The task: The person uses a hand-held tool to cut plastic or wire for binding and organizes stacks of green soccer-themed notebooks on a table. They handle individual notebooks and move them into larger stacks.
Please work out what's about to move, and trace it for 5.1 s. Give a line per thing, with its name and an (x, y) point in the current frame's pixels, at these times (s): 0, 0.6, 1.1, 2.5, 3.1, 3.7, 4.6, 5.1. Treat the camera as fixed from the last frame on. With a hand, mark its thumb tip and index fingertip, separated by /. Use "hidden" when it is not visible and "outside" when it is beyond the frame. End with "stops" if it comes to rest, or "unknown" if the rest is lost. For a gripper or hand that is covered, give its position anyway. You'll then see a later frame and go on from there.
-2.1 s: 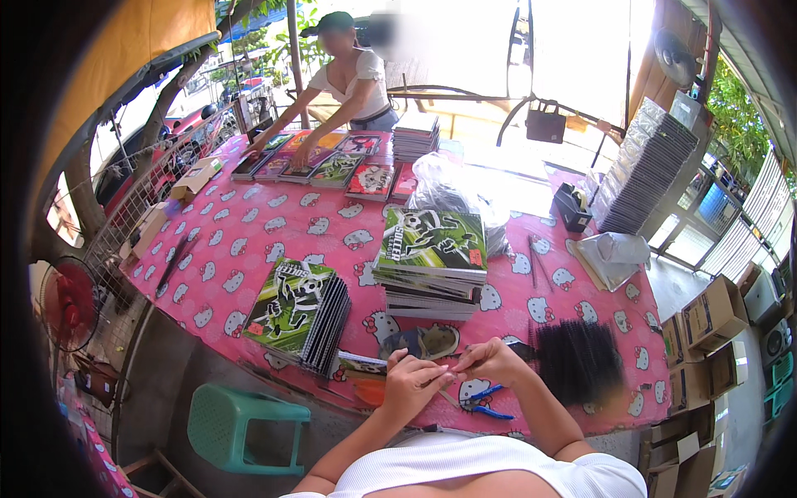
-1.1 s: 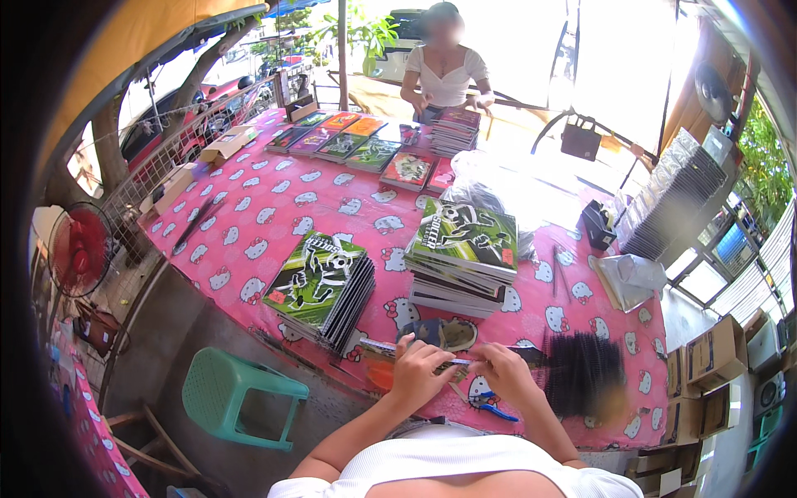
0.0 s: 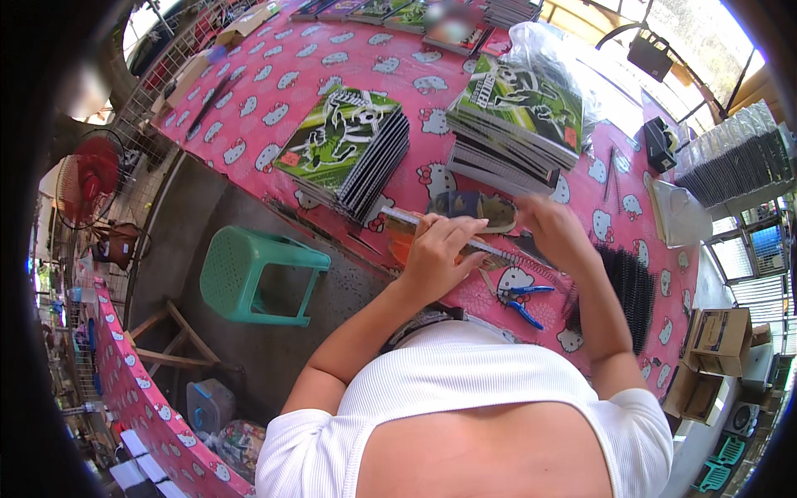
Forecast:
green soccer notebook: (442, 243) (447, 242) (458, 240) (453, 225) (442, 221) (468, 220) (440, 227) (341, 128)
blue and olive sandal: (476, 210) (537, 216) (530, 200) (485, 209) stops
blue-handled cutting pliers: (519, 300) (519, 300) (519, 300) (519, 300) (519, 300) (524, 300) (480, 318) (531, 310)
black spiral binding coil: (508, 255) (517, 252) (485, 234) (477, 218) (453, 194) (482, 207) (485, 248) (375, 141)
left hand: (482, 257)/(484, 238) (485, 249)/(475, 235) (453, 233)/(440, 213) (428, 202)/(420, 186) (436, 210)/(442, 184) (456, 245)/(435, 232) (462, 270)/(457, 270) (279, 132)/(279, 145)
right hand: (514, 230)/(514, 218) (520, 233)/(519, 209) (502, 228)/(492, 194) (546, 237)/(552, 227) (454, 217)/(459, 197) (516, 309)/(530, 284) (482, 308)/(480, 295) (538, 244)/(549, 241)

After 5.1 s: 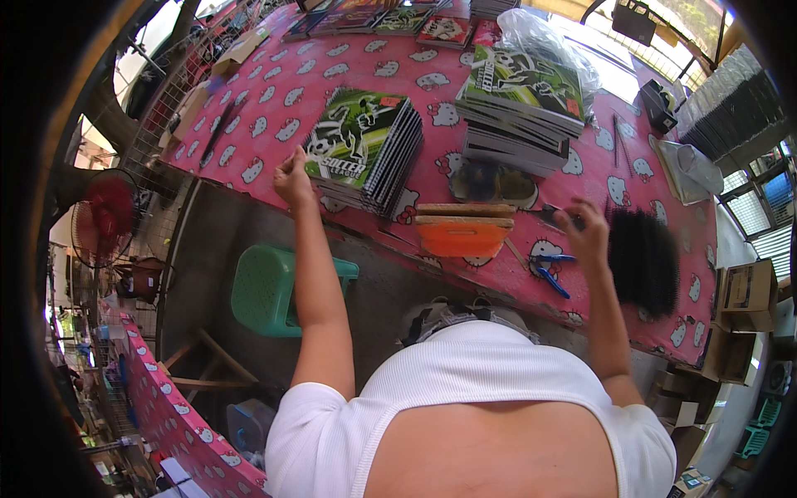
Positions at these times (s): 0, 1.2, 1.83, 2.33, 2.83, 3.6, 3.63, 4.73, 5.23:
green soccer notebook: (524, 82) (470, 214) (477, 214) (466, 213) stops
black spiral binding coil: hidden hidden hidden (549, 231) (541, 245) (544, 232) (544, 233) (535, 226) (529, 227)
left hand: (295, 146)/(296, 159) (435, 214)/(407, 188) (511, 236)/(515, 187) (522, 236)/(523, 224) (514, 252)/(516, 244) (519, 233)/(521, 220) (518, 233)/(519, 222) (515, 231)/(511, 212) (516, 231)/(509, 215)
right hand: (559, 214)/(568, 210) (510, 239)/(517, 213) (597, 211)/(604, 210) (548, 242)/(549, 223) (537, 261)/(536, 244) (542, 238)/(547, 227) (540, 238)/(548, 226) (527, 226)/(537, 216) (526, 228)/(535, 212)

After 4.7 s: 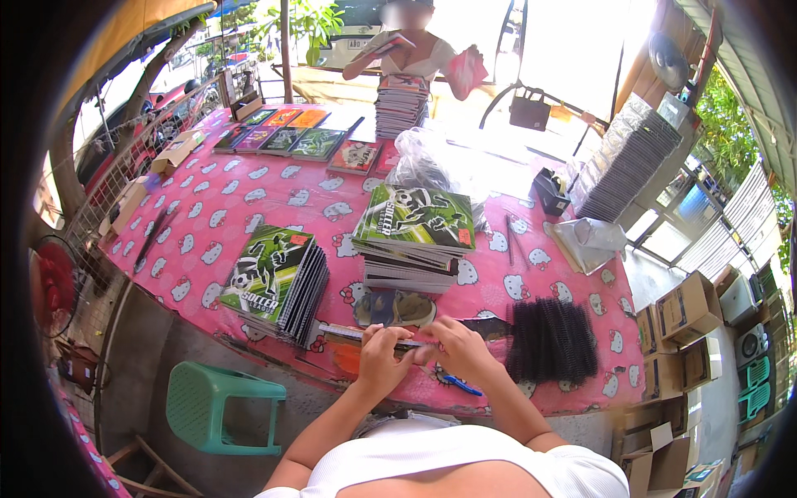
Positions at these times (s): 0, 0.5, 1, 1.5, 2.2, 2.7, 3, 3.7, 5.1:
green soccer notebook: (371, 340) (367, 343) (374, 341) (382, 342) (386, 337) (390, 340) (387, 340) (385, 333) (362, 337)
blue and olive sandal: (396, 309) (396, 309) (396, 309) (396, 309) (430, 292) (453, 280) (441, 288) (398, 280) hidden
black spiral binding coil: (430, 342) (425, 344) (426, 341) (417, 339) (420, 326) (422, 327) (416, 326) (391, 315) hidden
left hand: (414, 349)/(407, 334) (415, 349)/(405, 337) (414, 348)/(410, 332) (380, 333)/(372, 308) (407, 338)/(402, 327) (409, 339)/(397, 328) (407, 336)/(393, 320) (370, 322)/(353, 308) (361, 327)/(352, 313)
right hand: (422, 344)/(431, 334) (422, 345)/(429, 330) (424, 347)/(431, 328) (420, 343)/(428, 336) (407, 304)/(400, 286) (431, 290)/(420, 268) (423, 297)/(411, 275) (401, 296)/(395, 283) (358, 322)/(361, 310)

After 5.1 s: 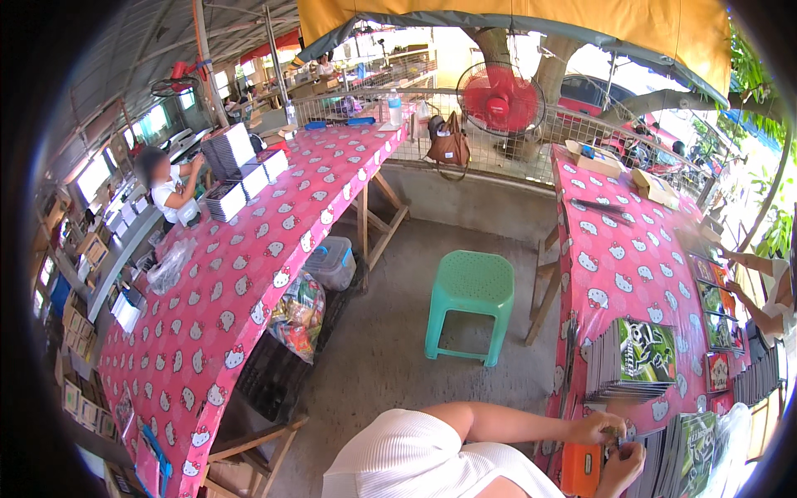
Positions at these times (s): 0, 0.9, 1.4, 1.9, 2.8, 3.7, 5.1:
green soccer notebook: (610, 451) (608, 449) (609, 444) (609, 444) (694, 386) (647, 351) (647, 351)
left hand: (610, 445)/(623, 435) (611, 434)/(621, 430) (611, 433)/(618, 429) (611, 431)/(616, 427) (608, 319)/(608, 313) (600, 211)/(592, 205) (649, 370)/(641, 380)
right hand: (618, 443)/(627, 442) (609, 450)/(620, 447) (603, 444)/(618, 440) (617, 430)/(625, 428) (714, 412)/(719, 406) (674, 397)/(691, 390) (664, 452)/(669, 443)

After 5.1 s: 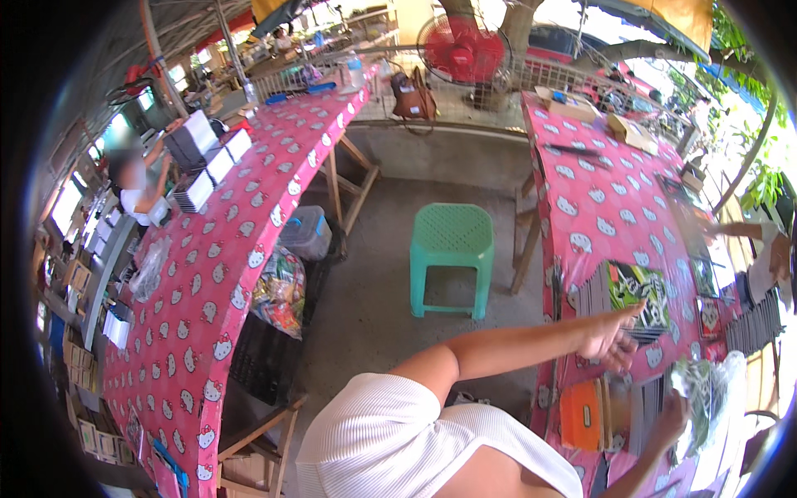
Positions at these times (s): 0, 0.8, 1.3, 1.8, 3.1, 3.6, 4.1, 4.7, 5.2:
green soccer notebook: (695, 401) (635, 444) (624, 435) (597, 418) (609, 413) stops
black spiral binding coil: hidden hidden hidden hidden outside (610, 466) stops
left hand: (643, 318)/(634, 328) (635, 403)/(645, 401) (627, 392)/(637, 386) (604, 393)/(612, 363) (596, 464)/(598, 460) (598, 464)/(604, 459) (596, 463)/(601, 457) (601, 462)/(607, 456) (603, 456)/(608, 456)
right hand: (663, 403)/(668, 394) (633, 437)/(635, 439) (610, 448)/(610, 448) (560, 446)/(582, 444) outside (610, 469)/(614, 471) (597, 468)/(598, 466) (597, 469)/(604, 469) (606, 467)/(611, 469)

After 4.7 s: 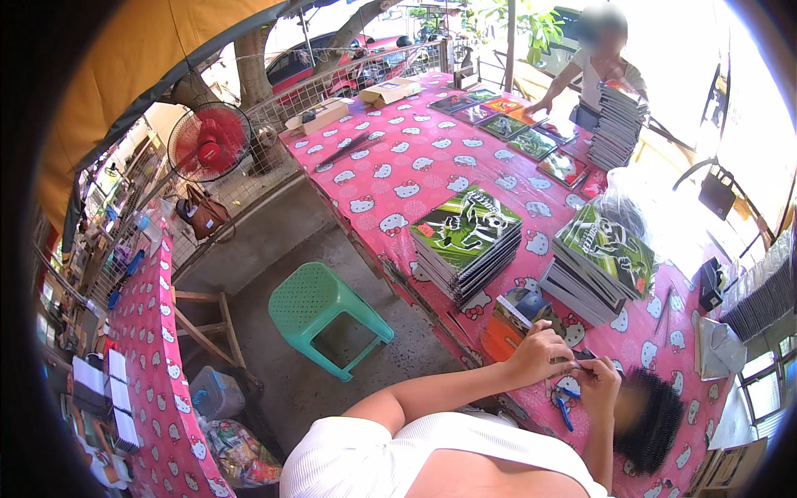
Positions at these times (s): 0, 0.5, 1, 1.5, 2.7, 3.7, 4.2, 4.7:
blue and olive sandal: (533, 309) (533, 309) (533, 309) (533, 309) (538, 301) (593, 346) (568, 321) (586, 306)
black spiral binding coil: (583, 360) (583, 361) (581, 355) (574, 361) (564, 361) (579, 367) (561, 349) (563, 344)
left hand: (570, 365)/(570, 358) (566, 361)/(570, 357) (567, 360)/(571, 355) (555, 359)/(564, 346) (545, 356)/(547, 344) (553, 352)/(552, 339) (533, 334)/(530, 318) (523, 319)/(519, 299)
right hand: (575, 371)/(581, 365) (580, 364)/(586, 361) (576, 367)/(584, 357) (570, 362)/(581, 355) (550, 320)/(569, 292) (580, 356)/(588, 330) (574, 343)/(577, 313) (565, 327)/(563, 300)

